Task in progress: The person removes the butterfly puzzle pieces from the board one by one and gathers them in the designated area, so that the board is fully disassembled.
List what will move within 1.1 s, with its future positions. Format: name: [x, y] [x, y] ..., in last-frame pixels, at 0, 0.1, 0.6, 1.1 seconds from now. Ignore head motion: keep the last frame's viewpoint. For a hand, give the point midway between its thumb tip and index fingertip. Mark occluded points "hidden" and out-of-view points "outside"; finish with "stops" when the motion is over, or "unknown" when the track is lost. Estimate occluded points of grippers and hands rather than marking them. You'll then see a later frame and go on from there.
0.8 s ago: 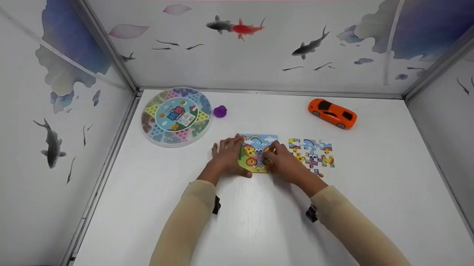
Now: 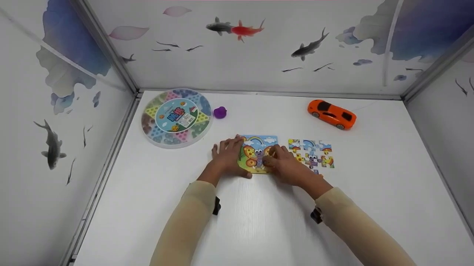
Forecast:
butterfly jigsaw puzzle piece: [267, 161] [268, 161] [280, 163] [300, 168]
right hand: [267, 167] [268, 167] [280, 165] [300, 171]

